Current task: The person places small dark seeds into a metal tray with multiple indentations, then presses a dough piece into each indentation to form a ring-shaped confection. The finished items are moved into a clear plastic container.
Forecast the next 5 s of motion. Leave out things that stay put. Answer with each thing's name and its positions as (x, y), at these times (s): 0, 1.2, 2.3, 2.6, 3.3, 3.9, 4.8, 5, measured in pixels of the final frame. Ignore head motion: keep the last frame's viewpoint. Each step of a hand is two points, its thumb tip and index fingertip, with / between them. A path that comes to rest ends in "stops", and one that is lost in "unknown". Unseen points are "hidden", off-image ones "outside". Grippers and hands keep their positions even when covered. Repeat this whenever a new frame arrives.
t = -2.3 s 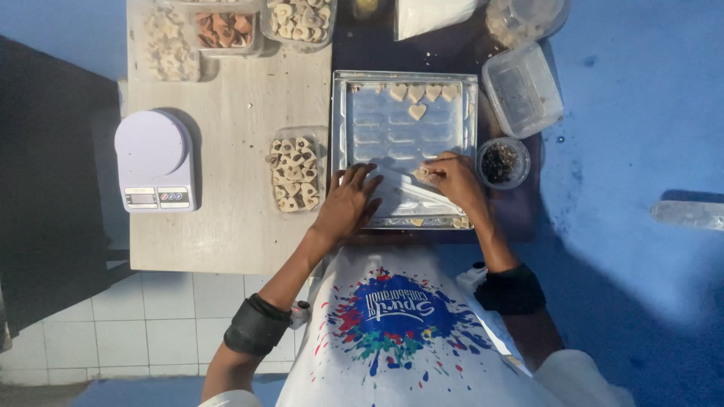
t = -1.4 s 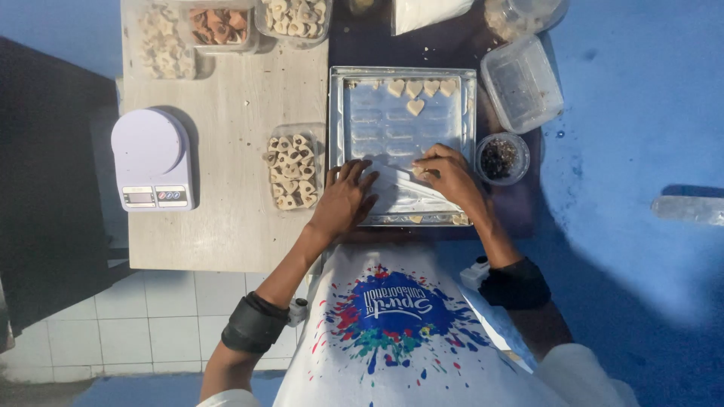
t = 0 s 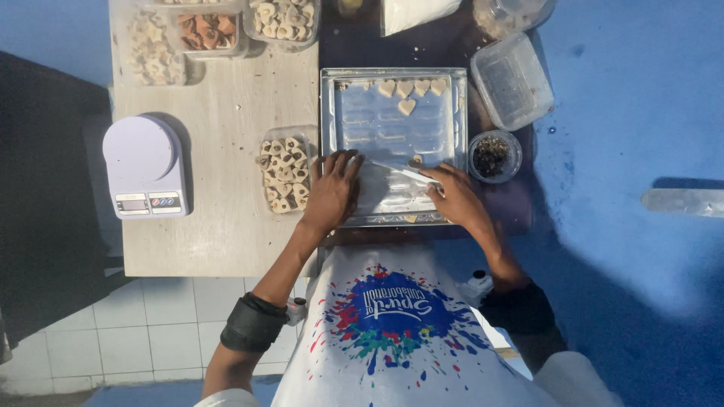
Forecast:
white plastic spatula: (405, 173) (440, 173) (428, 173) (422, 171) (346, 181) (340, 186) (424, 163) (422, 159)
heart-shaped dough piece: (415, 162) (404, 146) hidden hidden hidden hidden hidden hidden
left hand: (355, 185)/(360, 154) (392, 184)/(392, 149) (376, 174)/(393, 132) (376, 175)/(388, 136) (313, 189)/(302, 160) (298, 183)/(296, 162) (330, 188)/(323, 154) (357, 180)/(356, 156)
right hand: (429, 188)/(422, 170) (452, 179)/(444, 165) (440, 176)/(430, 161) (434, 174)/(424, 159) (360, 185)/(347, 171) (350, 192)/(343, 178) (431, 196)/(436, 164) (433, 195)/(438, 165)

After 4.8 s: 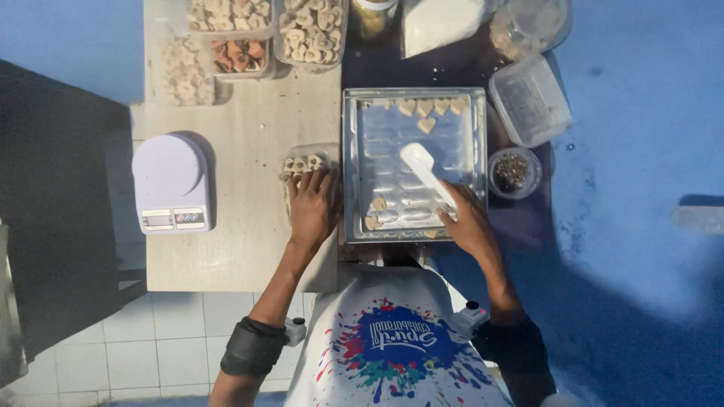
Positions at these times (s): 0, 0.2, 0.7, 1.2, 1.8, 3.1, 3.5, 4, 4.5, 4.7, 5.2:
white plastic spatula: (431, 179) (428, 175) (418, 181) (417, 183) (402, 194) stops
left hand: (339, 203)/(333, 170) (366, 195)/(365, 173) (383, 206)/(380, 187) (402, 203)/(422, 188) (399, 203)/(402, 186) (417, 175)/(429, 165) (421, 183)/(428, 174) (418, 188)/(423, 167) stops
right hand: (437, 211)/(442, 180) (440, 210)/(444, 181) (497, 178)/(501, 164) (477, 171)/(484, 169) (482, 174)/(482, 162) (442, 182)/(441, 177) (445, 177)/(440, 171) (436, 187)/(435, 177) (436, 181)/(430, 169) stops

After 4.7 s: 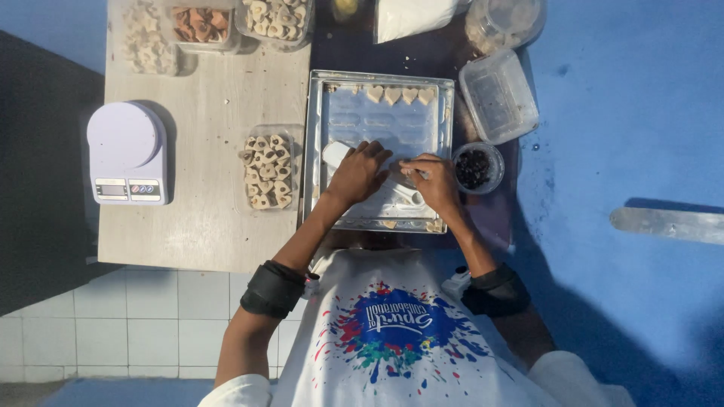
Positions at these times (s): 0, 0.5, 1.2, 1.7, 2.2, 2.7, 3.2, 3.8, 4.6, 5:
heart-shaped dough piece: hidden hidden hidden (403, 166) (401, 154) (317, 180) (280, 197) hidden hidden hidden
left hand: (386, 174)/(389, 153) (388, 177)/(390, 156) (388, 176)/(391, 155) (388, 177)/(392, 158) (374, 178)/(377, 157) (283, 171)/(278, 143) (251, 178)/(244, 155) (247, 178)/(242, 154) (263, 184)/(256, 158) (317, 185)/(319, 160)
right hand: (408, 171)/(401, 161) (403, 168)/(403, 158) (403, 178)/(403, 168) (404, 177)/(406, 155) (396, 164)/(399, 143) (320, 191)/(316, 168) (286, 209)/(281, 190) (270, 211)/(273, 195) (282, 206)/(280, 185) (336, 197)/(337, 177)

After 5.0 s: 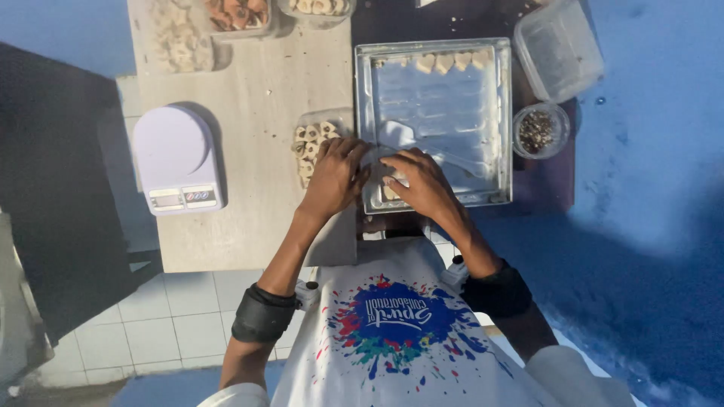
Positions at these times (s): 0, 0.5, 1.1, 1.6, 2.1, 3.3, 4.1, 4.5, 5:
left hand: (366, 170)/(366, 145) (438, 168)/(444, 144) (448, 171)/(450, 149) (452, 172)/(453, 149) (450, 170)/(452, 147) (447, 170)/(448, 148) (446, 173)/(447, 149) (442, 170)/(442, 147) (436, 168)/(441, 144)
right hand: (385, 180)/(383, 159) (491, 159)/(491, 144) (524, 132)/(526, 121) (519, 132)/(518, 126) (510, 132)/(513, 126) (508, 128)/(511, 128) (512, 127)/(510, 126) (506, 132)/(505, 125) (514, 132)/(513, 124)

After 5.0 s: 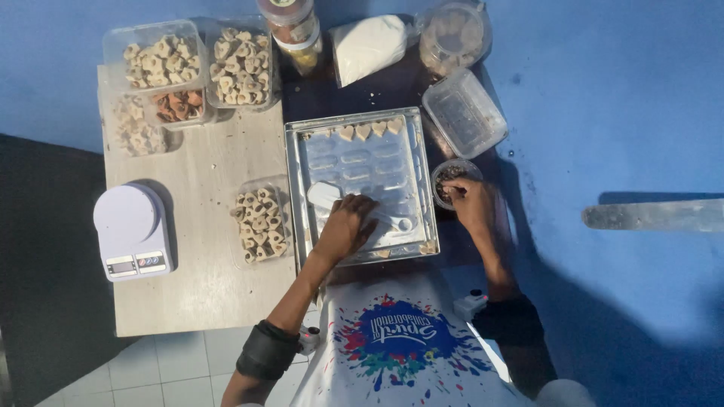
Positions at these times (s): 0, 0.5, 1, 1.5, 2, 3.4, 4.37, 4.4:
left hand: (374, 224)/(377, 202) (373, 231)/(377, 210) (368, 222)/(371, 202) (365, 221)/(369, 200) (363, 223)/(368, 201) (361, 223)/(367, 203) (352, 210)/(355, 192) (352, 210)/(354, 191)
right hand: (447, 187)/(445, 180) (442, 188)/(442, 183) (446, 184)/(446, 181) (448, 177)/(443, 172) (442, 178)/(440, 172) (436, 177)/(437, 169) (398, 175)/(399, 168) (396, 176)/(397, 168)

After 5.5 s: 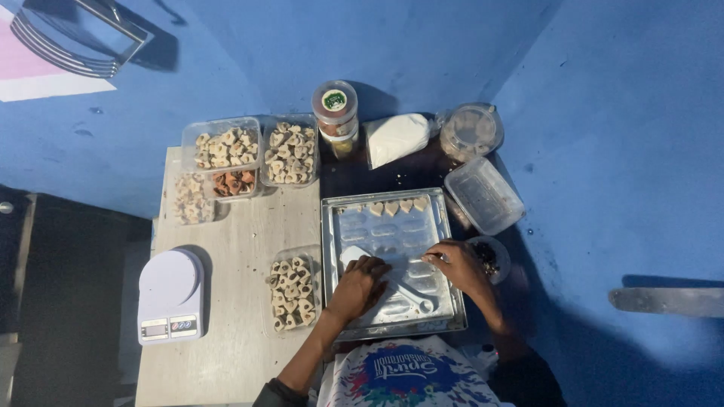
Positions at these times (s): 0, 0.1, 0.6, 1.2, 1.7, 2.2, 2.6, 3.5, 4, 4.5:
left hand: (386, 285)/(389, 267) (385, 287)/(390, 269) (377, 267)/(377, 248) (379, 237)/(380, 209) (381, 243)/(382, 218) (388, 262)/(394, 249) (392, 268)/(399, 254) (399, 271)/(400, 263) (399, 272)/(398, 259) (391, 274)/(392, 253)
right hand: (425, 258)/(425, 253) (424, 260)/(427, 257) (425, 259)/(424, 254) (417, 263)/(418, 256) (421, 265)/(417, 257) (420, 266)/(417, 262) (418, 265)/(412, 255) (408, 267)/(410, 264) (413, 262)/(413, 254) (407, 276)/(406, 255)

